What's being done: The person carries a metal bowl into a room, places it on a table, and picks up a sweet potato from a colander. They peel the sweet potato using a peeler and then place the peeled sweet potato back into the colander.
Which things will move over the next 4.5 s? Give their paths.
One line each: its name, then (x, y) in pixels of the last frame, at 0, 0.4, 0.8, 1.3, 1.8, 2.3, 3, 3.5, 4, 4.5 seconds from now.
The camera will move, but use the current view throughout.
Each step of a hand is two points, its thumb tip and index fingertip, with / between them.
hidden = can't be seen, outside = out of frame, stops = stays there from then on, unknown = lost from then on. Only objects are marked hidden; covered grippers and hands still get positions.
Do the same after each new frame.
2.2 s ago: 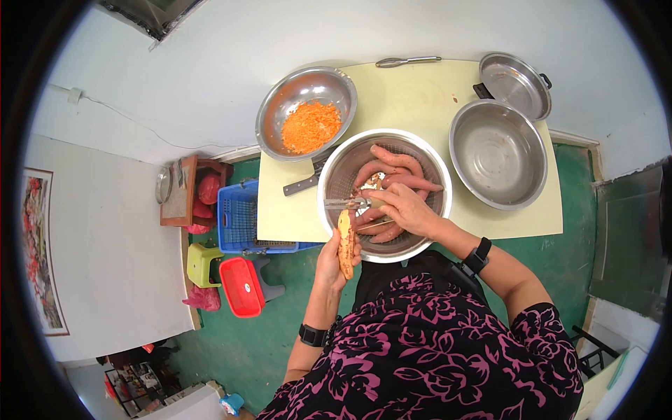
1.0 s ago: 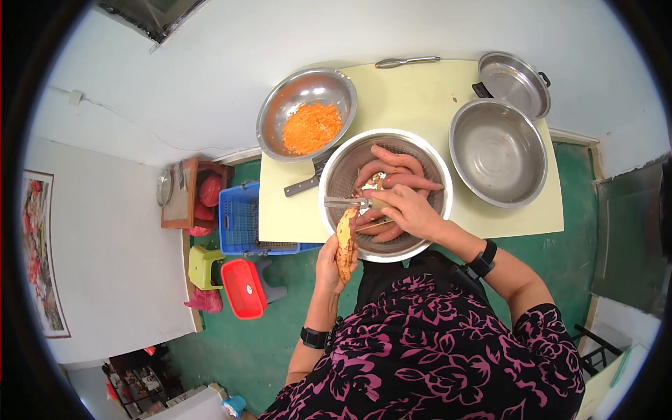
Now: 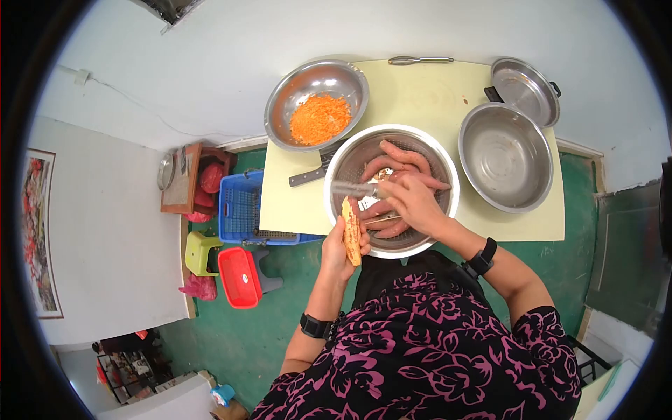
partly peeled sweet potato: (352, 229) (353, 231) (352, 234) (347, 237) (341, 252) (340, 250) (341, 249) (332, 225) (312, 231) (159, 410)
metal peeler with wooden handle: (368, 190) (364, 204) (362, 203) (379, 172) hidden hidden (399, 185) (409, 193) stops
left hand: (339, 217)/(358, 215) (340, 219)/(359, 218) (349, 219)/(368, 219) (335, 224)/(354, 227) (334, 241)/(350, 238) (334, 239)/(346, 242) (333, 237)/(345, 239) (319, 213)/(337, 214) (314, 220)/(317, 217) outside/(155, 414)
right hand: (387, 204)/(378, 188) (389, 205)/(379, 191) (402, 208)/(395, 197) (406, 188)/(402, 172) (362, 255)/(335, 237) (379, 185)/(354, 170) (378, 292)/(351, 248) (416, 193)/(417, 180) (415, 212)/(420, 190) (415, 199)/(423, 191)

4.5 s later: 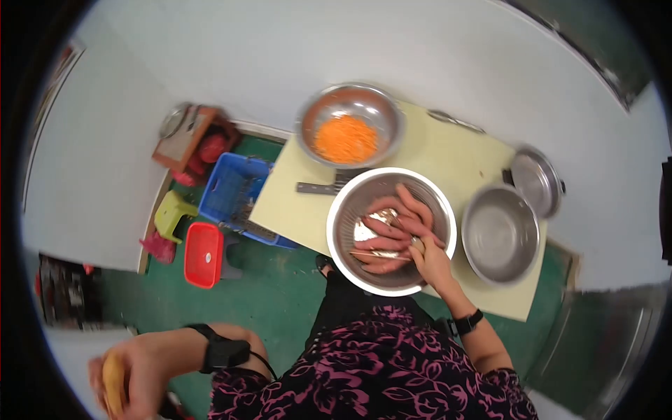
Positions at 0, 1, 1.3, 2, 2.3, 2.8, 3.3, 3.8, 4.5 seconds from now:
partly peeled sweet potato: (113, 382) (358, 256) (360, 257) (363, 254) stops
metal peeler with wooden handle: (412, 238) (391, 232) (377, 242) (383, 242) (389, 235) (388, 239) (396, 232) (387, 238) (388, 239)
left hand: (117, 408)/(109, 386) (372, 263)/(367, 247) (374, 264)/(365, 244) (377, 264)/(368, 243) (378, 264)/(368, 244) (379, 262)/(370, 239) (377, 264)/(370, 242) stops
right hand: (415, 247)/(424, 242) (397, 246)/(400, 233) (392, 253)/(391, 239) (396, 252)/(397, 238) (400, 248)/(402, 235) (401, 249)/(402, 234) (407, 245)/(413, 230) (398, 255)/(401, 239) (399, 252)/(401, 233)

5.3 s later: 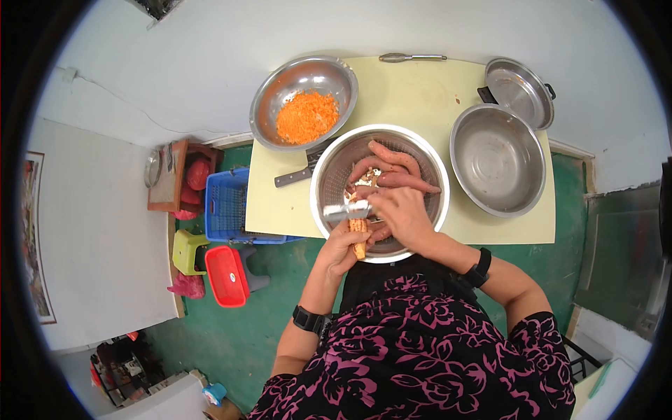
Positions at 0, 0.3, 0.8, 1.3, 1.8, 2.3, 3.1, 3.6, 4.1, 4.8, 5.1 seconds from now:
partly peeled sweet potato: (358, 227) (359, 225) (358, 228) (358, 231) (358, 229) (355, 228) (356, 227) (355, 228) (353, 242) (346, 240) (350, 231)
metal peeler with wooden handle: (361, 210) (362, 206) (363, 208) (371, 198) (359, 204) (396, 177) (364, 191) (370, 187) (350, 204) (351, 209) (352, 212)
left hand: (368, 233)/(367, 212) (368, 234)/(368, 216) (371, 239)/(370, 219) (369, 243)/(369, 222) (372, 243)/(371, 212) (366, 250)/(363, 219) (369, 238)/(361, 215) (365, 243)/(361, 218) (352, 234)/(361, 219) (347, 234)/(357, 221) (353, 236)/(360, 219)
right hand: (382, 213)/(375, 195) (381, 214)/(372, 195) (385, 209)/(376, 193) (389, 204)/(380, 190) (379, 210)/(370, 194) (405, 186)/(399, 174) (385, 199)/(378, 184) (389, 195)/(383, 183) (381, 207)/(373, 192) (392, 196)/(385, 181) (373, 214)/(362, 202)

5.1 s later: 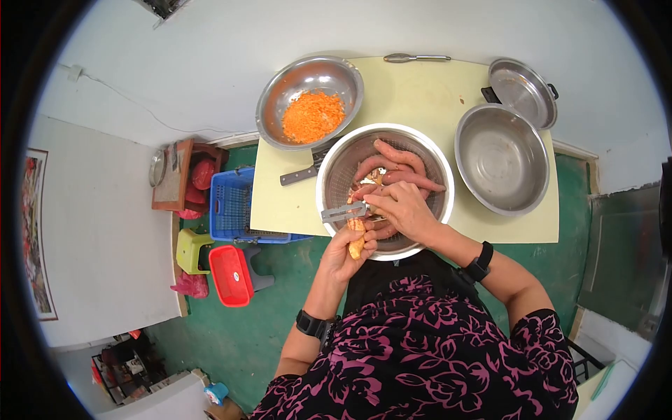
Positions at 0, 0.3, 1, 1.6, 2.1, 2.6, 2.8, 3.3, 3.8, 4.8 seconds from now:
metal peeler with wooden handle: (358, 209) (364, 194) (361, 207) (359, 198) (354, 208) (362, 198) (360, 198) (390, 178) (368, 185) (369, 184)
left hand: (360, 233)/(366, 216) (359, 235)/(366, 219) (359, 234)/(368, 220) (362, 238)/(369, 219) (362, 236)/(367, 218) (360, 236)/(367, 220) (364, 237)/(370, 219) (360, 236)/(361, 218) (360, 239)/(364, 219) (345, 233)/(355, 220)
right hand: (379, 211)/(368, 199) (386, 201)/(377, 186) (381, 211)/(370, 197) (381, 203)/(372, 191) (379, 208)/(369, 194) (381, 202)/(373, 189) (380, 204)/(372, 190) (401, 187)/(396, 175) (383, 195)/(379, 180) (390, 188)/(385, 176)

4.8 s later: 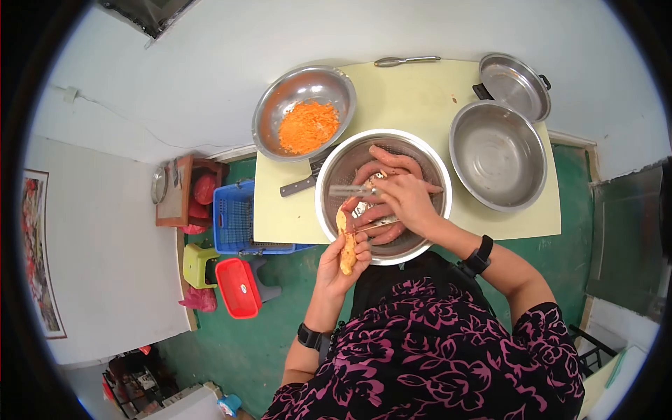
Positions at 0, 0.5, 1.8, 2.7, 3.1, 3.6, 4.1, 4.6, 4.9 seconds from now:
metal peeler with wooden handle: (365, 191) (381, 179) (385, 184) (363, 214) (388, 189) (370, 201) (367, 203) (365, 208) (378, 196)
left hand: (345, 241)/(354, 227) (336, 235)/(355, 228) (337, 230)/(351, 221) (346, 235)/(359, 229) (341, 235)/(355, 231) (339, 237)/(353, 226) (340, 236)/(355, 227) (339, 238)/(356, 228) (342, 241)/(355, 232)
right hand: (386, 193)/(381, 182) (399, 189)/(393, 177) (400, 193)/(394, 181) (379, 217)/(373, 206) (400, 197)/(395, 187) (385, 207)/(378, 195) (384, 206)/(378, 196) (384, 205)/(376, 195) (393, 199)/(387, 190)

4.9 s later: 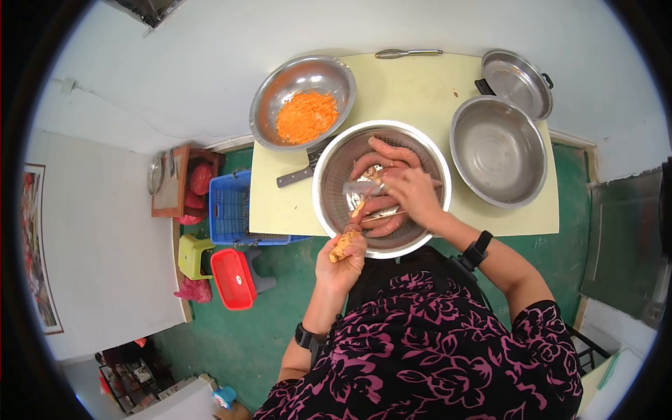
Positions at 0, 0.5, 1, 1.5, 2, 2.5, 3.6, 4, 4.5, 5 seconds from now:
partly peeled sweet potato: (350, 232) (347, 234) (353, 229) (356, 230) (361, 229) (359, 234) (360, 232) (358, 234) (355, 237) (364, 237)
metal peeler with wooden handle: (377, 188) (363, 204) (369, 199) (384, 167) (380, 181) (376, 189) (379, 190) (379, 192) (368, 201) (382, 188)
left hand: (339, 234)/(352, 225) (339, 229)/(352, 222) (344, 229)/(362, 222) (345, 233)/(362, 223) (348, 232)/(367, 223) (348, 238)/(364, 230) (343, 236)/(358, 235) (339, 241)/(358, 234) (335, 239)/(360, 231) (343, 244)/(368, 244)
right hand: (392, 192)/(386, 182) (382, 199)/(375, 192) (387, 203)/(380, 191) (398, 180)/(392, 166) (393, 190)/(386, 177) (392, 197)/(385, 187) (396, 192)/(388, 181) (394, 194)/(387, 185) (389, 201)/(380, 190) (399, 194)/(392, 182)

